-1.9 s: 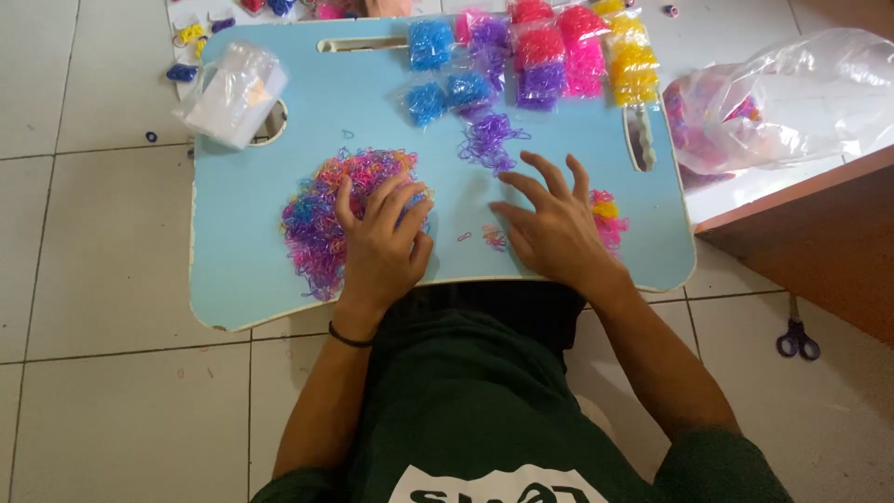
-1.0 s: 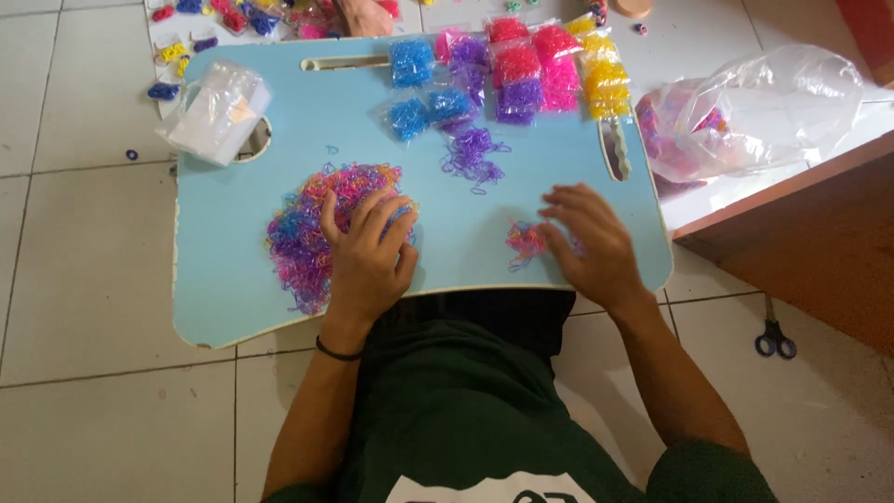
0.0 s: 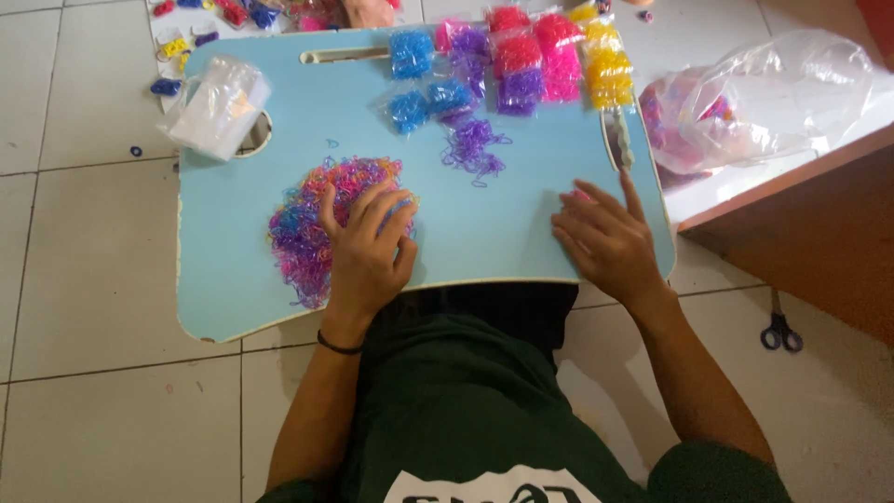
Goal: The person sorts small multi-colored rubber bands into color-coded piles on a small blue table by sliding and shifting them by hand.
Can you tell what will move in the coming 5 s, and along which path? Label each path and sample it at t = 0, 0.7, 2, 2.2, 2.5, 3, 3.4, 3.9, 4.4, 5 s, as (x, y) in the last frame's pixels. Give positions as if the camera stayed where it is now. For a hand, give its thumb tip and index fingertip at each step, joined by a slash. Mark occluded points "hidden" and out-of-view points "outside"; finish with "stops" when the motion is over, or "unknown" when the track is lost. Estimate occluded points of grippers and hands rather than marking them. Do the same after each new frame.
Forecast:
large heap of multicolored rubber bands: (330, 226) (330, 226) (310, 251) (310, 233) stops
smaller clump of multicolored rubber bands: hidden hidden (408, 236) (428, 228) (416, 228) (406, 223) (400, 220) stops
left hand: (399, 226)/(416, 204) (226, 99)/(258, 120) (369, 183)/(372, 166) (442, 240)/(439, 180) (454, 228)/(431, 182) (445, 235)/(435, 190) (442, 233)/(434, 201) (440, 233)/(441, 199) (445, 238)/(443, 203) (444, 239)/(442, 204)
right hand: (557, 226)/(554, 216) (506, 252)/(513, 205) (424, 254)/(426, 201) (472, 213)/(469, 170) (474, 216)/(469, 180) (451, 231)/(447, 220) (446, 220)/(444, 189) (451, 217)/(448, 187) (449, 243)/(454, 214) (442, 247)/(448, 213)

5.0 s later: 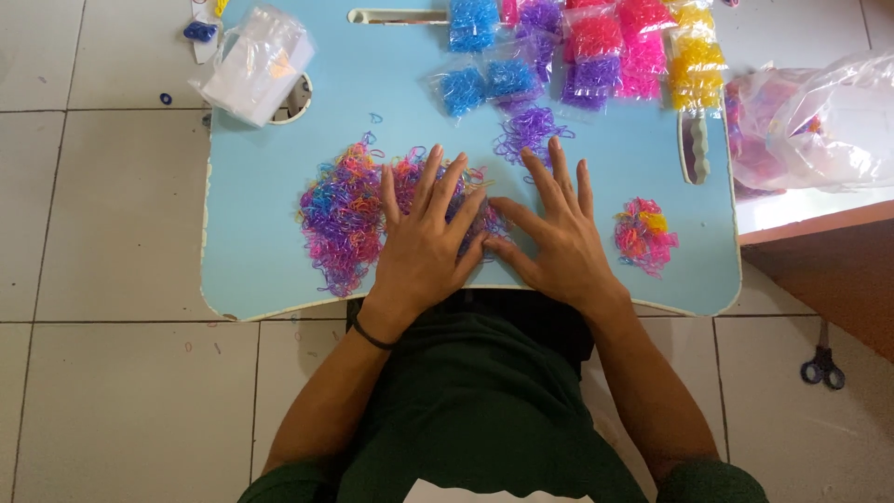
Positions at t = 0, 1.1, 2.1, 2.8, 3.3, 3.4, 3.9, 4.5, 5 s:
left hand: (484, 229)/(485, 190) (485, 229)/(489, 203) (486, 229)/(494, 197) (486, 231)/(499, 202) (489, 231)/(500, 202) (486, 230)/(500, 199) (488, 231)/(504, 204) (485, 228)/(496, 210) (486, 229)/(497, 210)
right hand: (481, 237)/(491, 200) (520, 209)/(511, 186) (523, 227)/(510, 210) (529, 222)/(516, 220) (524, 223)/(508, 215) (527, 222)/(512, 215) (526, 221)/(509, 207) (523, 224)/(502, 203) (526, 226)/(510, 217)

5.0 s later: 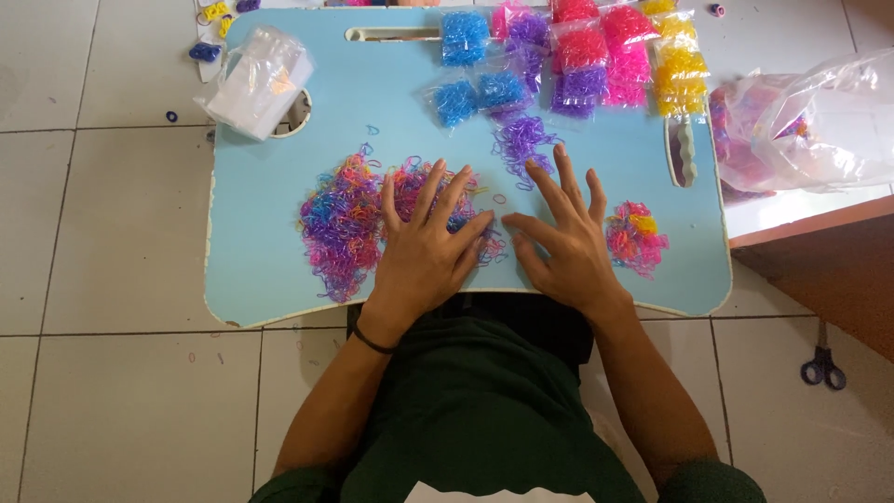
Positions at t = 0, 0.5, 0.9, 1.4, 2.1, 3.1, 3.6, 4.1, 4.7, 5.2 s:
left hand: (479, 233)/(489, 215) (478, 232)/(493, 209) (475, 229)/(489, 205) (473, 227)/(482, 208) (468, 229)/(482, 207) (460, 229)/(474, 213) (463, 232)/(480, 217) (456, 231)/(477, 212) (467, 228)/(479, 206) (470, 235)/(485, 222)
right hand: (519, 230)/(502, 221) (518, 227)/(505, 214) (526, 218)/(513, 188) (530, 220)/(511, 204) (522, 233)/(498, 217) (514, 232)/(488, 214) (510, 239)/(484, 222) (507, 239)/(482, 222) (528, 219)/(508, 214) (535, 228)/(510, 225)

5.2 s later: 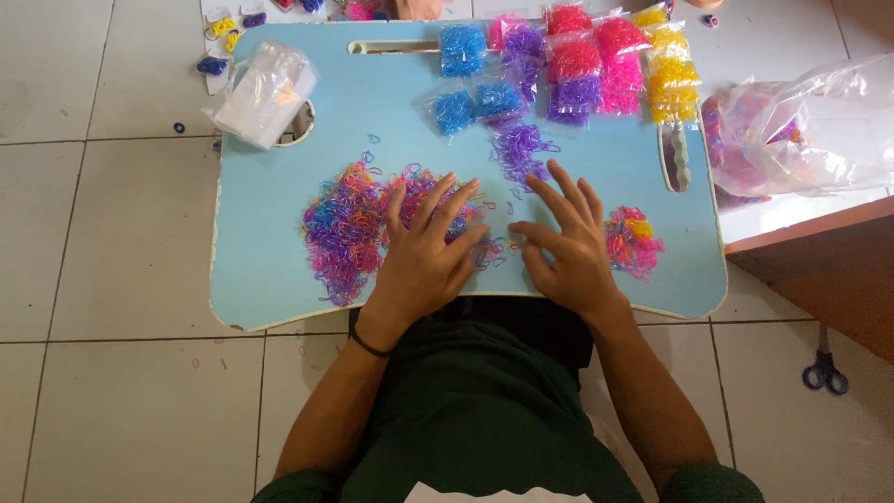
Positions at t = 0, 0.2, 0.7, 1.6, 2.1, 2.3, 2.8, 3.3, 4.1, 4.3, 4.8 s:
right hand: (533, 233)/(509, 230) (524, 247)/(493, 244) (525, 241)/(500, 236) (527, 238)/(501, 230) (521, 256)/(486, 250) (526, 248)/(496, 236) (511, 250)/(488, 240) (515, 248)/(492, 239) (528, 236)/(507, 225) (536, 233)/(516, 206) (520, 251)/(493, 245)

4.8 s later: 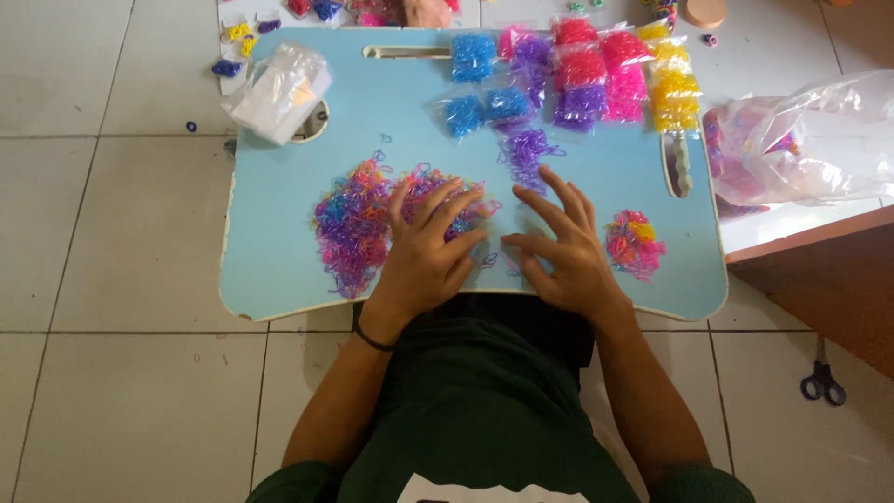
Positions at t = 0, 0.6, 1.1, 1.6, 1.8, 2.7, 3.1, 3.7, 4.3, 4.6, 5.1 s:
left hand: (463, 242)/(484, 234) (465, 249)/(488, 241) (470, 250)/(484, 252) (469, 243)/(487, 240) (469, 244)/(486, 242) (470, 245)/(484, 239) (473, 246)/(485, 242) (471, 226)/(470, 215) (465, 225)/(467, 210) stops
right hand: (527, 248)/(500, 242) (525, 253)/(501, 249) (520, 245)/(498, 240) (523, 247)/(499, 243) (521, 243)/(504, 236) (509, 245)/(505, 240) (517, 228)/(515, 206) (505, 250)/(501, 242) (491, 247)/(487, 213) (515, 240)/(505, 235) (504, 251)/(496, 241)

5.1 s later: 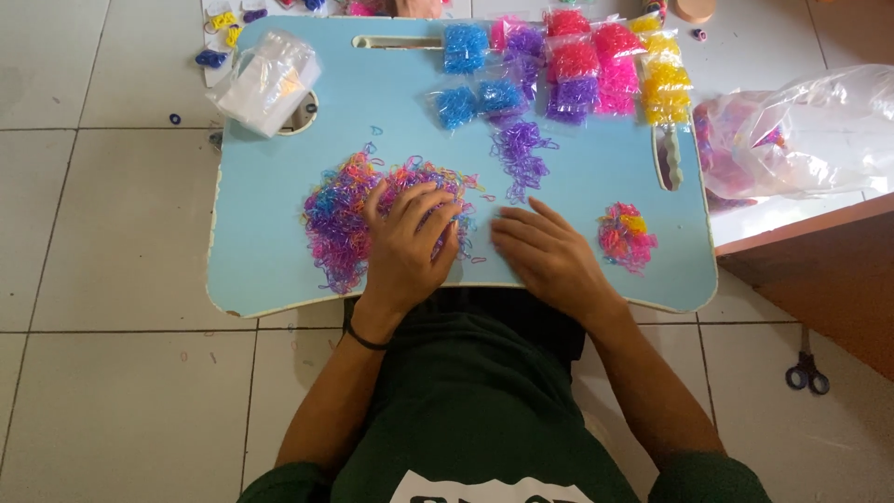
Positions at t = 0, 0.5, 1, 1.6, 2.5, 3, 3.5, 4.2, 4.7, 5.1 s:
left hand: (456, 220)/(462, 206) (455, 221)/(461, 207) (454, 221)/(460, 207) (449, 213)/(453, 199) (452, 215)/(455, 193) (463, 242)/(480, 230) (460, 243)/(477, 227) (460, 240)/(474, 224) (459, 240)/(473, 226) (466, 253)/(486, 245)
right hand: (498, 247)/(490, 236) (500, 250)/(499, 217) (579, 239)/(574, 228) (569, 241)/(567, 226) (465, 259)/(464, 228) (497, 251)/(490, 230) (500, 251)/(498, 235) (482, 268)/(484, 230) (504, 235)/(516, 200) (529, 241)/(510, 240)

